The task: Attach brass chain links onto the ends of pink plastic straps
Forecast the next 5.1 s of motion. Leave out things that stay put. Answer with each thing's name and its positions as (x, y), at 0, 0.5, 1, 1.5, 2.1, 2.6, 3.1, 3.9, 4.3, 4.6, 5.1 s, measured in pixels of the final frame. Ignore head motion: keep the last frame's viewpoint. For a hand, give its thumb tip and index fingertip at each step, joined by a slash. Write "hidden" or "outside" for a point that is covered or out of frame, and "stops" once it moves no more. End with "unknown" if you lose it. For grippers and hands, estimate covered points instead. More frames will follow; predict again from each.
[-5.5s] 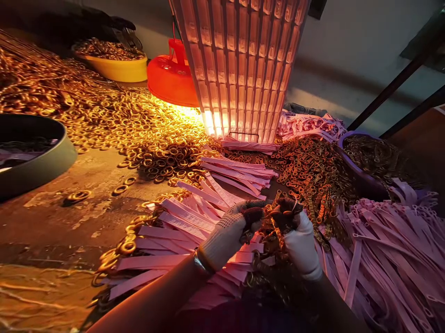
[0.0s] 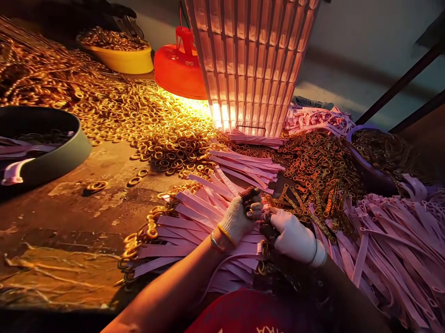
bunch of brass chain links: (268, 222) (272, 206) (299, 203) (273, 200) (264, 205) (262, 207) (267, 204) (273, 218) (280, 208) (274, 210) (283, 208)
handful of brass rings: hidden hidden hidden hidden hidden hidden hidden hidden (245, 202) (250, 214) (259, 220)
left hand: (257, 190)/(255, 195) (263, 189)/(271, 196) (271, 176)/(272, 174) (261, 191)/(258, 196) (260, 206)/(255, 213) (259, 206)/(254, 217) (261, 202)/(259, 214) (218, 186)/(216, 188) (253, 185)/(264, 193) (264, 196)/(271, 195) (275, 202)/(277, 209)
right hand: (269, 229)/(262, 226) (280, 217)/(264, 206) (301, 209)/(294, 205) (279, 210)/(268, 203) (268, 207)/(264, 211) (264, 213)/(262, 214) (268, 208)/(267, 210) (269, 219)/(276, 225) (284, 205)/(280, 203) (276, 206)/(270, 203) (278, 214)/(275, 193)

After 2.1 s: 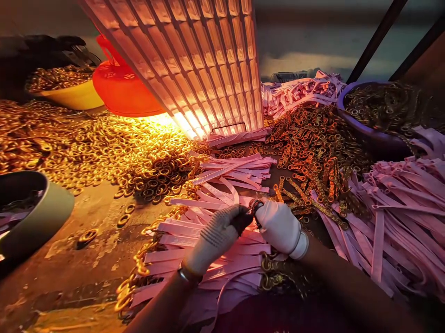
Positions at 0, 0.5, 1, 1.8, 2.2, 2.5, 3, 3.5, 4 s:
bunch of brass chain links: (257, 210) (256, 211) (261, 207) (271, 220) (278, 205) (272, 209) (273, 213) (275, 218) (275, 217)
handful of brass rings: hidden hidden hidden hidden (232, 214) (240, 227) (248, 234) (249, 235) (237, 220)
left hand: (252, 213)/(249, 221) (251, 213)/(248, 226) (251, 209)/(253, 221) (197, 205)/(199, 206) (235, 194)/(253, 197) (250, 204)/(261, 198) (261, 209)/(269, 213) (264, 214)/(265, 223) (243, 203)/(249, 203)
right hand: (262, 210)/(259, 215) (260, 217)/(260, 218) (264, 210)/(264, 212) (266, 224)/(276, 227) (283, 200)/(278, 199) (273, 205)/(266, 203) (271, 219)/(260, 198) (273, 215)/(264, 196) (267, 219)/(262, 208)

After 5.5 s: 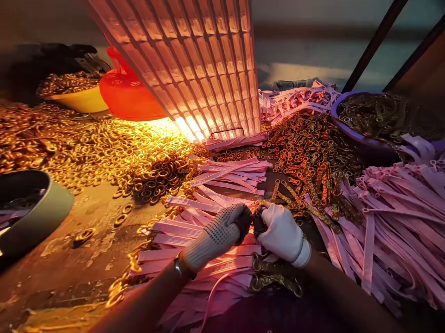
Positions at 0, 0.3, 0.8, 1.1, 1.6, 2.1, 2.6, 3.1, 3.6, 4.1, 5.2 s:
bunch of brass chain links: (259, 219) (261, 220) (260, 218) (258, 220) (260, 218) (253, 218) (253, 217) (253, 218) (260, 229) (279, 197) (264, 215)
left hand: (248, 220)/(247, 227) (250, 219)/(247, 226) (252, 199)/(249, 206) (253, 164)/(253, 164) (259, 164)/(257, 168) (245, 212)/(240, 222) (253, 225)/(242, 235) (248, 222)/(244, 231) (193, 213)/(191, 215) (240, 211)/(251, 205) (255, 217)/(254, 221)
right hand: (265, 229)/(264, 226) (264, 231)/(265, 227) (261, 222)/(264, 226) (256, 221)/(261, 228) (261, 221)/(260, 222) (260, 226)/(256, 226) (256, 226)/(253, 221) (261, 227)/(255, 225) (249, 234)/(260, 236) (286, 198)/(283, 197) (264, 227)/(253, 209)

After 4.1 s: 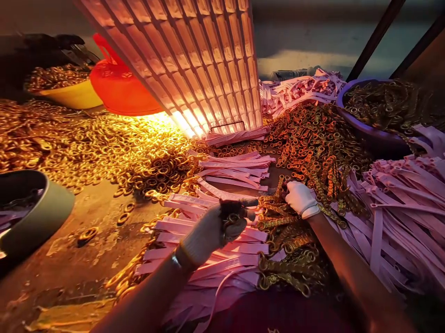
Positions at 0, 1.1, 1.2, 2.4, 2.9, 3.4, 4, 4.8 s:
bunch of brass chain links: (282, 192) (269, 212) (268, 215) (263, 231) (264, 230) (272, 216) (257, 219) (262, 221)
left hand: (244, 209)/(255, 201) (260, 215)/(259, 218) (264, 222)/(259, 228) (265, 154)/(263, 154) (250, 141)/(247, 144) unknown
right hand: (289, 193)/(286, 192) (269, 224)/(257, 206) (276, 227)/(262, 211) (261, 232)/(269, 237) (265, 231)/(268, 236) (275, 217)/(265, 213) (268, 224)/(262, 224) (267, 231)/(264, 230)

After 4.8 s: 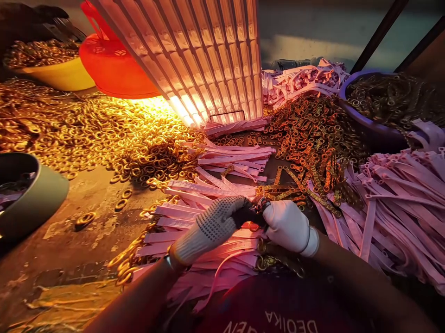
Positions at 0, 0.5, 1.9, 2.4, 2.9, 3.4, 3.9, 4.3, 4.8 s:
bunch of brass chain links: (261, 209) hidden (265, 206) (267, 205) (268, 206) (267, 201) (277, 220) (264, 231) (260, 240)
right hand: (265, 218)/(262, 217) (286, 187)/(284, 187) (271, 210)/(259, 194) (278, 210)/(272, 211) (266, 211)/(269, 216) (274, 208)/(272, 209) (271, 220)/(270, 219) (272, 233)/(267, 228) (278, 247)/(265, 240)

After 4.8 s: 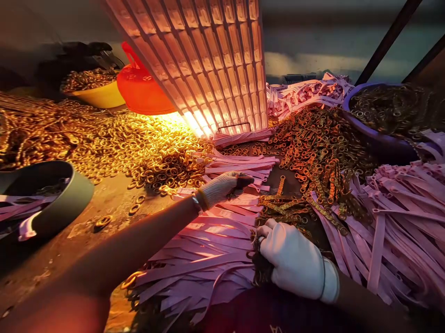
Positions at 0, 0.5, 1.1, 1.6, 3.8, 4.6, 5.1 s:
bunch of brass chain links: (260, 252) (259, 242) (271, 199) (253, 200) hidden (265, 212) (266, 218)
left hand: (254, 178)/(250, 182) (274, 161)/(274, 160) (255, 165)/(256, 169) (249, 203)/(246, 211) unknown
right hand: (278, 260)/(265, 252) (271, 256)/(265, 250) (278, 206)/(269, 205) (261, 204)/(258, 207) (324, 182)/(320, 186) (271, 212)/(263, 205) (263, 222)/(271, 223)

